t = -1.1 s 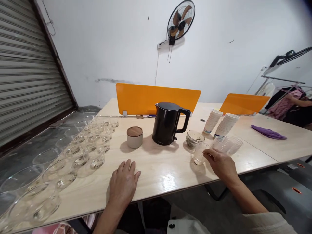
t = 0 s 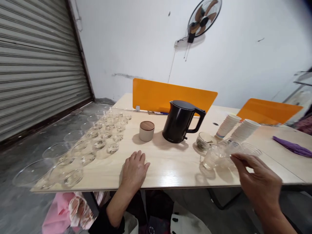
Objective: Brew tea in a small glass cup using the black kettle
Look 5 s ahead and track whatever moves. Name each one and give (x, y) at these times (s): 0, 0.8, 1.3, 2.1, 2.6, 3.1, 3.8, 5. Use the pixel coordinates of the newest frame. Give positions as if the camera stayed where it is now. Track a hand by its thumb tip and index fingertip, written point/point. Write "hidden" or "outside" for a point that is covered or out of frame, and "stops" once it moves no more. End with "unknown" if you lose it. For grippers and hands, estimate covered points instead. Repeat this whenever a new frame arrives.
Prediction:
small clear cup: (223, 158) (141, 146) (141, 144) (140, 147) stops
beige ceramic tea canister: (146, 133) (146, 133) (146, 133) (145, 131) (157, 130) (147, 162) (152, 163) (152, 164)
round wooden lid: (147, 125) (147, 125) (147, 125) (146, 123) (162, 122) (150, 157) (169, 145) (178, 159)
left hand: (146, 162)/(145, 155) (136, 156)/(138, 149) (136, 157)/(139, 149) (138, 157)/(140, 150) (139, 156)/(140, 149) (153, 178)/(143, 148) (156, 178)/(146, 152) (153, 176)/(144, 153)
right hand: (232, 157)/(231, 155) (148, 147)/(145, 149) (152, 144)/(147, 142) (141, 127)/(146, 119) (156, 125)/(161, 114) (145, 162)/(148, 145) (164, 147)/(167, 135) (208, 140)/(211, 144)

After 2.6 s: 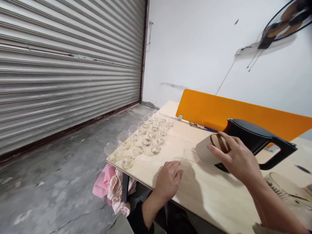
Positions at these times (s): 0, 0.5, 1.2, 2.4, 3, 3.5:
beige ceramic tea canister: (209, 151) (191, 182) (196, 186) stops
round wooden lid: (219, 144) (197, 178) (229, 177) (234, 201) stops
long thin metal spoon: (295, 196) (295, 196) (295, 196) hidden (283, 187) (208, 191)
left hand: (181, 171)/(182, 163) (198, 206)/(190, 164) (200, 207)/(191, 170) (194, 202)/(187, 169) (197, 205)/(188, 170) (197, 205)/(189, 170)
right hand: (209, 145)/(216, 134) (190, 182)/(195, 164) (220, 176)/(223, 161) (293, 195)/(299, 204) outside (219, 189)/(215, 196)

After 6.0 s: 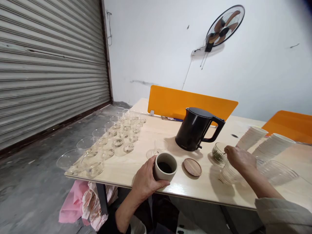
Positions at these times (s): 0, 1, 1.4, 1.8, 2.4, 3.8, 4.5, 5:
small clear cup: (156, 149) (156, 149) (156, 149) (160, 148) (163, 150) stops
beige ceramic tea canister: (165, 168) (186, 157) (176, 132) (167, 132) (165, 133) stops
black electric kettle: (194, 129) (194, 129) (194, 129) (194, 129) (194, 129) (199, 130) (212, 169) (211, 177)
left hand: (167, 182)/(158, 156) (150, 156)/(147, 144) (163, 155)/(155, 139) (163, 158)/(160, 142) (162, 159)/(160, 143) (158, 156)/(154, 143) (192, 169)/(185, 147) (187, 176)/(191, 159)
right hand: (228, 150)/(228, 155) (186, 159)/(193, 143) (173, 131)/(182, 122) (165, 130)/(172, 124) (164, 134)/(170, 123) (218, 122)/(221, 128) (240, 134)/(253, 147) (231, 126)/(233, 136)

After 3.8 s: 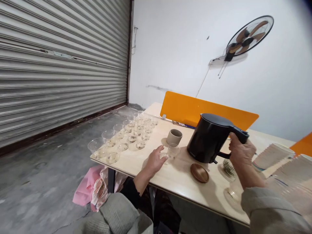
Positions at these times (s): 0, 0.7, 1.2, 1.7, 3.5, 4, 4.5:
black electric kettle: (210, 138) (218, 173) (216, 179) (212, 178) (216, 139) (204, 136) (205, 135)
left hand: (167, 157)/(164, 146) (199, 170)/(194, 151) (194, 175)/(199, 163) (190, 170)/(198, 167) (160, 150)/(157, 143) (161, 154)/(159, 147) (161, 155)/(160, 147)
right hand: (230, 133)/(234, 139) (250, 144)/(265, 160) (240, 135)/(243, 146) (221, 132)/(225, 141) (248, 125)/(249, 137) (227, 128)/(229, 133) (234, 133)/(237, 132)

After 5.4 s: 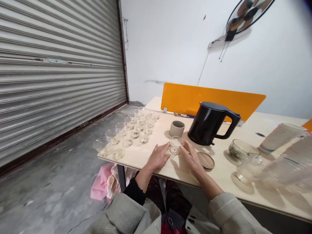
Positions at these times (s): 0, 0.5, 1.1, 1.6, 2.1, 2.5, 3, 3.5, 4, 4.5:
round wooden lid: (205, 161) (202, 158) (189, 122) (177, 123) stops
long thin metal spoon: (247, 153) (247, 153) (247, 153) (247, 153) hidden hidden hidden (240, 132) (181, 143) (181, 142)
right hand: (180, 146)/(182, 140) (197, 158)/(202, 151) (185, 122)/(185, 124) (174, 124)/(172, 122) (179, 120)/(180, 115) (242, 132)/(242, 133) unknown

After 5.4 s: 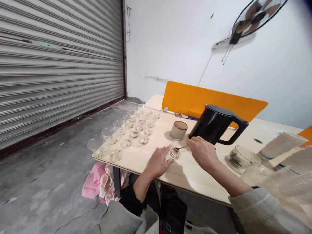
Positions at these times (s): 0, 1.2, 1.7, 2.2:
long thin metal spoon: (183, 148) (252, 157) (253, 159) (254, 162)
right hand: (192, 144)/(190, 147) (264, 156)/(259, 161) (231, 156)/(232, 148) (182, 161)/(186, 152)

